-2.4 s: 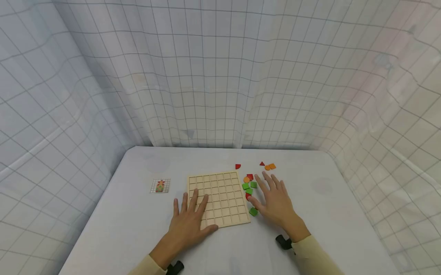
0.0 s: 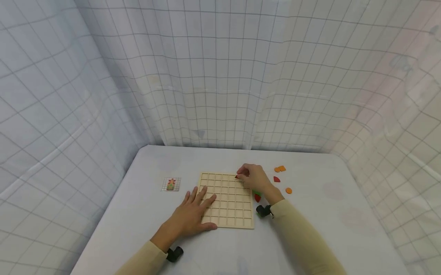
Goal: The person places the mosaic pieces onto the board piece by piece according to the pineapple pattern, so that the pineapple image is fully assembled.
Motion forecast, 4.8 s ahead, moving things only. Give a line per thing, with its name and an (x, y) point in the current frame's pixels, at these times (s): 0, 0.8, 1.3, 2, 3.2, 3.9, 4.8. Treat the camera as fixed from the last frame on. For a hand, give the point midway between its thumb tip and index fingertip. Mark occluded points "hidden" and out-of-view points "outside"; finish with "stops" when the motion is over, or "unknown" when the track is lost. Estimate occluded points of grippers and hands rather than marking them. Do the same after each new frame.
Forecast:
red triangle piece: (236, 176) (224, 184) stops
orange square piece: (282, 168) (282, 168) (282, 168) (282, 168) (281, 169) (282, 169) (262, 173)
right hand: (230, 175) (217, 183) (218, 186) (235, 177) (272, 169) (273, 170) (253, 172)

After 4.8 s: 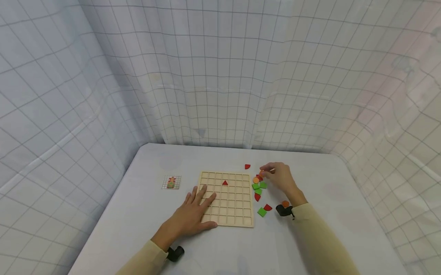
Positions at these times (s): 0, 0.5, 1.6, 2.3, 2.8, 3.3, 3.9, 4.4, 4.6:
orange square piece: (262, 173) (239, 181) (224, 188) stops
right hand: (254, 171) (231, 179) (216, 186) (216, 188) (235, 179) (250, 178) stops

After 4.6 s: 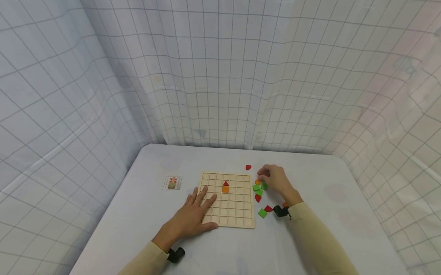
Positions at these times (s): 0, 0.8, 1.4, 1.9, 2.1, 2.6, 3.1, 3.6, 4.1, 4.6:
red quarter-circle piece: (260, 177) (254, 179) (248, 183) (238, 189) (234, 190) stops
right hand: (251, 176) (246, 178) (240, 181) (231, 187) (227, 188) (226, 189) (224, 189) (224, 187) (236, 175) (241, 168)

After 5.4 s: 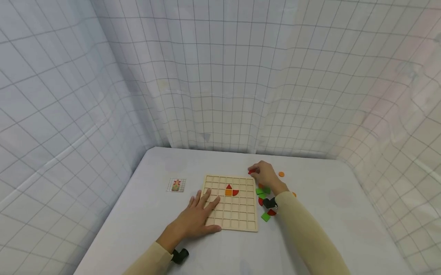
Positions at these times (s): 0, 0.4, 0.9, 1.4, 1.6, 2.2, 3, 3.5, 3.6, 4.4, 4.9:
red quarter-circle piece: (250, 172) (251, 172) (253, 171) (244, 173) (239, 177) (223, 188) stops
right hand: (243, 172) (243, 173) (243, 172) (235, 175) (230, 178) (216, 191) (214, 192) (214, 191) (214, 191) (228, 182) (243, 180)

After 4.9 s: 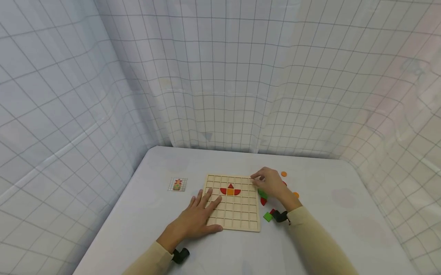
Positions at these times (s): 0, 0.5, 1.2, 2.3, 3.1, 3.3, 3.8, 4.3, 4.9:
orange round piece: hidden hidden (263, 185) (251, 185) (234, 196) (233, 197) (231, 199) stops
right hand: (245, 180) (253, 183) (255, 185) (242, 188) (226, 200) (225, 201) (224, 200) (222, 199) (234, 191)

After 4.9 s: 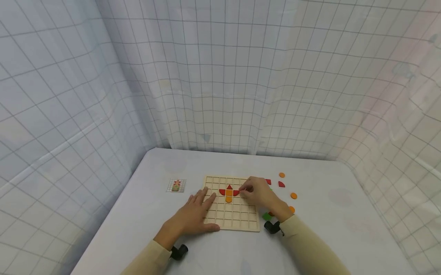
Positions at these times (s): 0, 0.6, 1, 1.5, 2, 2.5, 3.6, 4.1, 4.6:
red quarter-circle piece: (268, 181) (267, 181) (267, 181) (266, 181) (266, 180) (258, 183) (239, 198) (237, 200) (236, 200)
right hand: (233, 192) (255, 180) (258, 181) (258, 182) (260, 178) (252, 181) (232, 196) (231, 198) (230, 200)

